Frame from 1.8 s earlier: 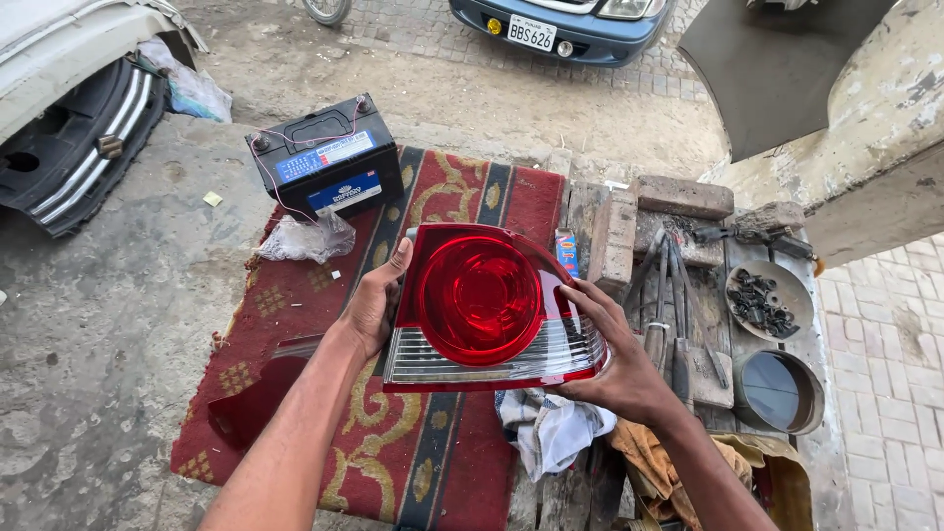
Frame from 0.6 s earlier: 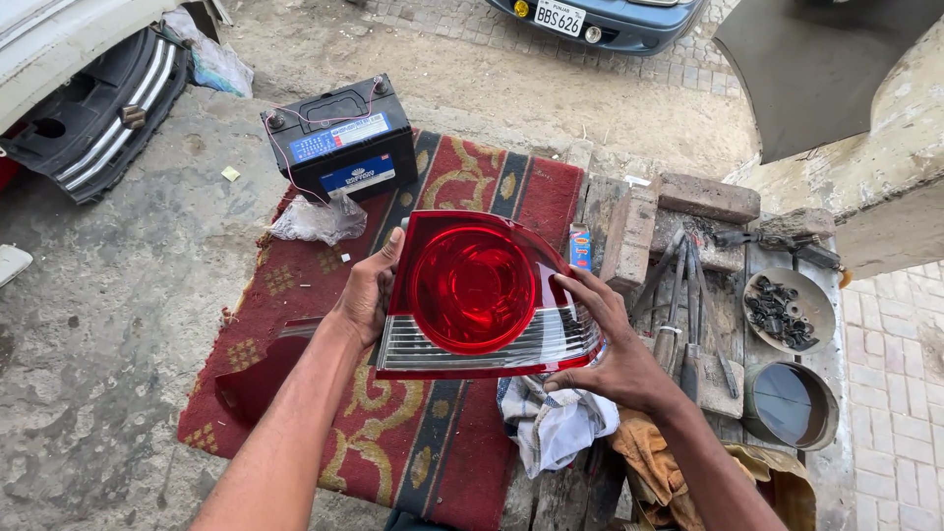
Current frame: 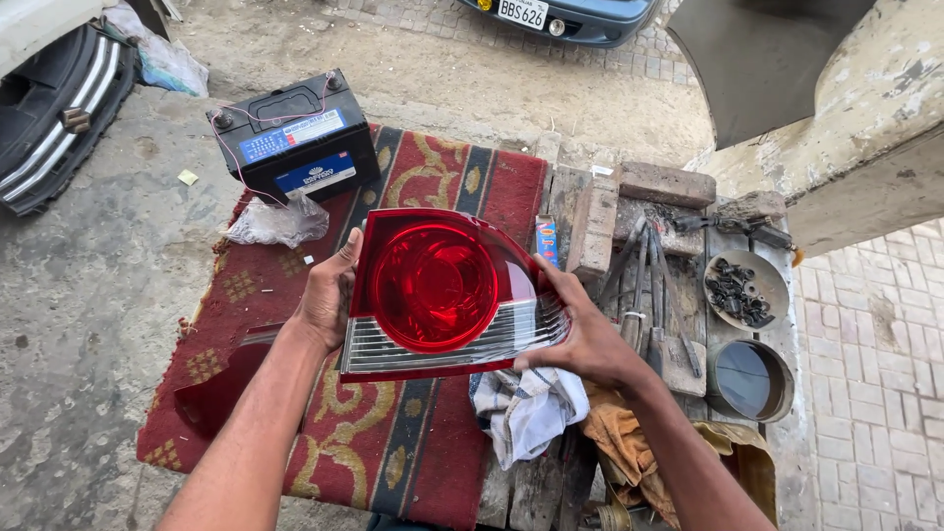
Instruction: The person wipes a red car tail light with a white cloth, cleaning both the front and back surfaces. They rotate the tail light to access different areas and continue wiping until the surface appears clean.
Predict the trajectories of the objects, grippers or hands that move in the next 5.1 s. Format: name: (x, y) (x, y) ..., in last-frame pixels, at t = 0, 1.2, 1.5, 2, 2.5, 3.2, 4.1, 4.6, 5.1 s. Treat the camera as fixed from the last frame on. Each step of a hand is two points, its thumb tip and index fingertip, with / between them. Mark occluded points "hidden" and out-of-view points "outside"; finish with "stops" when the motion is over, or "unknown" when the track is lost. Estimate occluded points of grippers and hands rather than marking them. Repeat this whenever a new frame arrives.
red car tail light: (448, 294) (456, 285) (453, 286) (458, 287) (460, 287) (469, 273) (458, 293) (434, 297) (439, 292)
left hand: (361, 214)/(393, 261) (363, 219)/(396, 255) (359, 219)/(390, 249) (376, 235)/(386, 264) (391, 215)/(401, 240) (412, 253)/(388, 239) (426, 259)/(404, 245) (366, 256)/(376, 251) (361, 257)/(367, 248)
right hand: (512, 376)/(537, 253) (535, 305)/(548, 275) (534, 311)/(546, 272) (528, 292)/(537, 263) (531, 297)/(544, 242) (537, 283)/(555, 227) (535, 298)/(543, 246) (567, 277)/(553, 276) (570, 263)/(556, 270)

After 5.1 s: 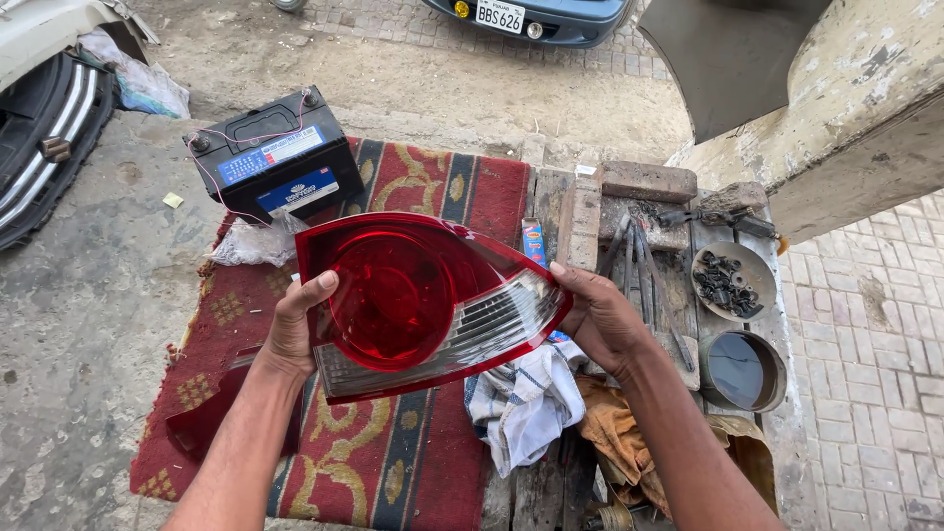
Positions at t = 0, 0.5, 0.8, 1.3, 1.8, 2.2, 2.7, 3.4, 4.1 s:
red car tail light: (425, 305) (430, 308) (409, 318) (405, 331) (407, 340) (406, 336) (401, 335) stops
left hand: (343, 276)/(349, 266) (360, 271)/(364, 264) (353, 282)/(360, 287) (352, 297)/(358, 296) (330, 292)/(357, 302) (310, 277)/(353, 282) (308, 279)/(349, 280) (324, 279)/(353, 269) (321, 279)/(350, 261)
right hand: (554, 268)/(541, 276) (558, 278)/(550, 280) (506, 325)/(517, 280) (458, 407)/(471, 267) (471, 411)/(480, 283) (475, 410)/(483, 283) (468, 409)/(477, 278) (469, 411)/(478, 274) (473, 406)/(482, 269)

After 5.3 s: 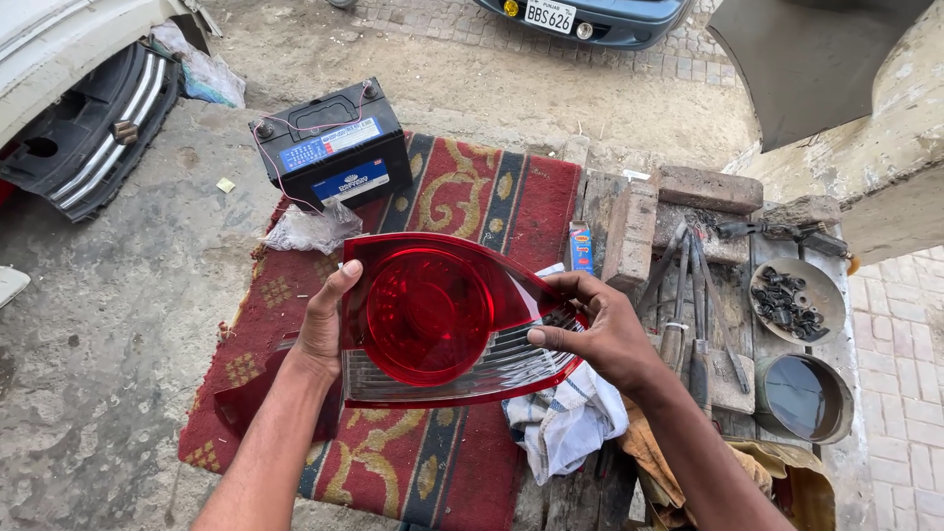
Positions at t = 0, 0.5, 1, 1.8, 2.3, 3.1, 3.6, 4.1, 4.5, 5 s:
left hand: (363, 264)/(390, 245) (363, 268)/(387, 246) (366, 273)/(389, 251) (367, 282)/(384, 268) (374, 287)/(386, 288) (382, 283)/(391, 287) (387, 285)/(392, 288) (389, 284)/(393, 287) (394, 280)/(396, 284) (401, 284)/(398, 289)
right hand: (530, 337)/(539, 282) (527, 348)/(539, 293) (528, 348)/(537, 294) (525, 353)/(534, 301) (524, 351)/(533, 299) (524, 358)/(533, 304) (530, 353)/(539, 302) (525, 358)/(534, 304) (526, 345)/(535, 303) (533, 345)/(541, 309)

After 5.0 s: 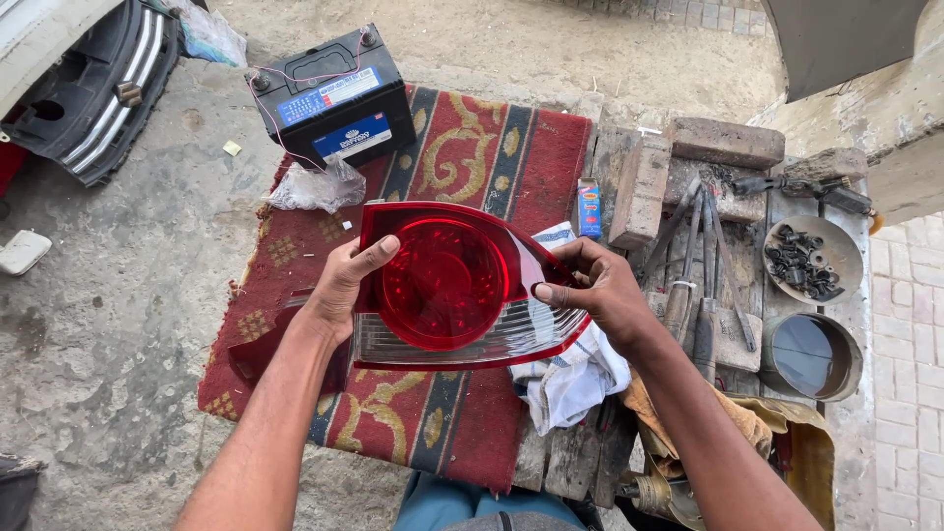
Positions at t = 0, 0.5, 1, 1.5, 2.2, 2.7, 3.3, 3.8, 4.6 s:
red car tail light: (460, 286) (468, 282) (487, 286) (481, 282) (450, 295) (454, 296) (460, 296) (456, 297) (461, 290)
left hand: (402, 236)/(399, 242) (422, 222)/(415, 238) (476, 250)/(447, 210) (454, 271)/(436, 200) (433, 267)/(446, 214) (461, 259)/(457, 208) (460, 273)/(452, 212) (456, 276)/(448, 212) (465, 261)/(459, 206)
right hand: (534, 298)/(544, 263) (547, 300)/(556, 272) (555, 327)/(574, 291) (546, 331)/(571, 293) (469, 351)/(502, 350) (475, 355)/(511, 348) (459, 314)/(464, 251) (455, 308)/(457, 251) (470, 284)/(466, 243)

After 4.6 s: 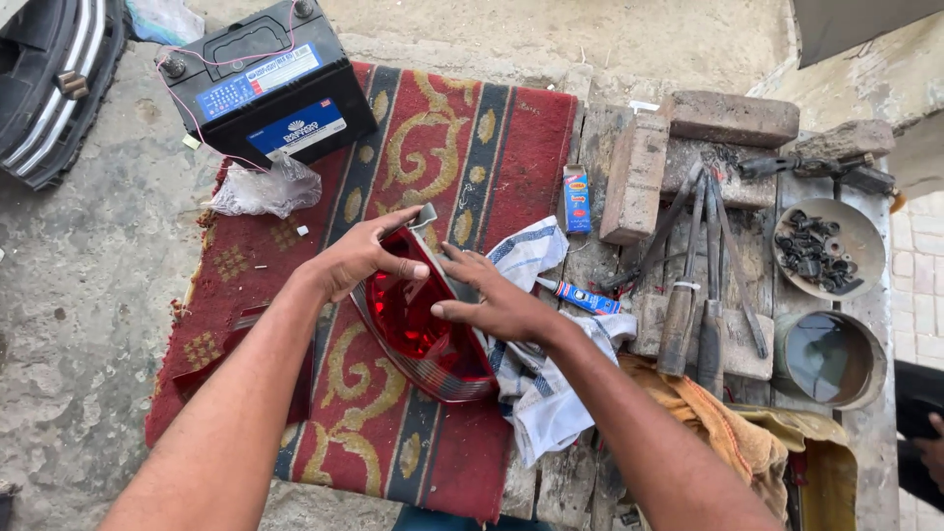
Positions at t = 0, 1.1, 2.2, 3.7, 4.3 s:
red car tail light: (425, 314) (428, 318) (439, 305) (450, 299) (415, 311)
left hand: (427, 281)/(421, 212) (442, 283)/(436, 213) (467, 246)/(432, 211) (465, 261)/(447, 208) (435, 276)/(400, 221)
right hand: (433, 309)/(430, 256) (439, 306)/(444, 260) (434, 403)/(511, 301) (482, 329)/(518, 302) (438, 330)/(477, 291)

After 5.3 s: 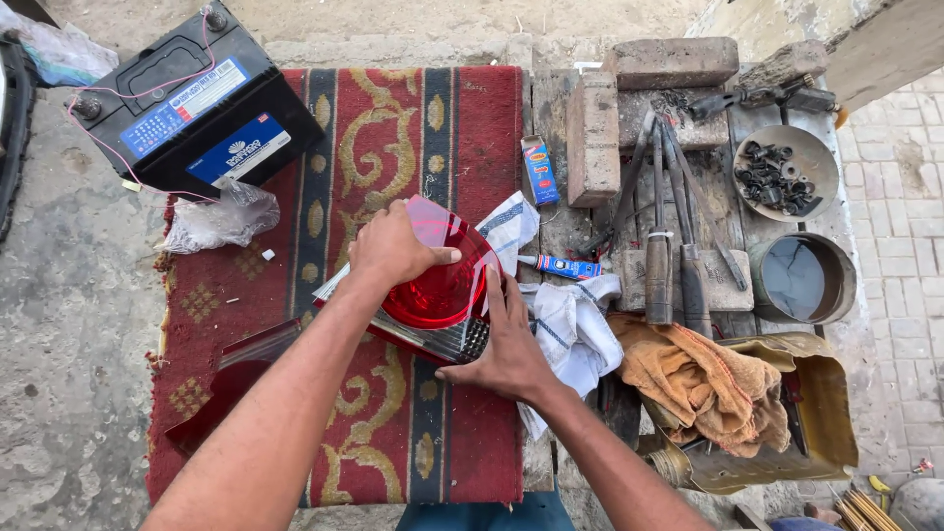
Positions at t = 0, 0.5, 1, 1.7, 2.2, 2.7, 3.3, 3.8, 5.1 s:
red car tail light: (425, 286) (424, 282) (426, 286) (403, 314) (389, 315) (401, 308) (397, 315) (406, 318) (406, 325)
left hand: (462, 260)/(401, 218) (455, 258)/(399, 214) (455, 259)/(402, 212) (404, 290)/(371, 223) (413, 295)/(352, 220) (419, 290)/(358, 217) (418, 302)/(359, 224) (431, 307)/(369, 228) (437, 319)/(359, 248)
right hand: (433, 380)/(490, 261) (432, 374)/(489, 255) (446, 332)/(504, 259) (415, 344)/(457, 290) (406, 347)/(438, 271) (442, 315)/(447, 265) (453, 300)/(447, 270) (467, 304)/(463, 275) (436, 332)/(470, 271)

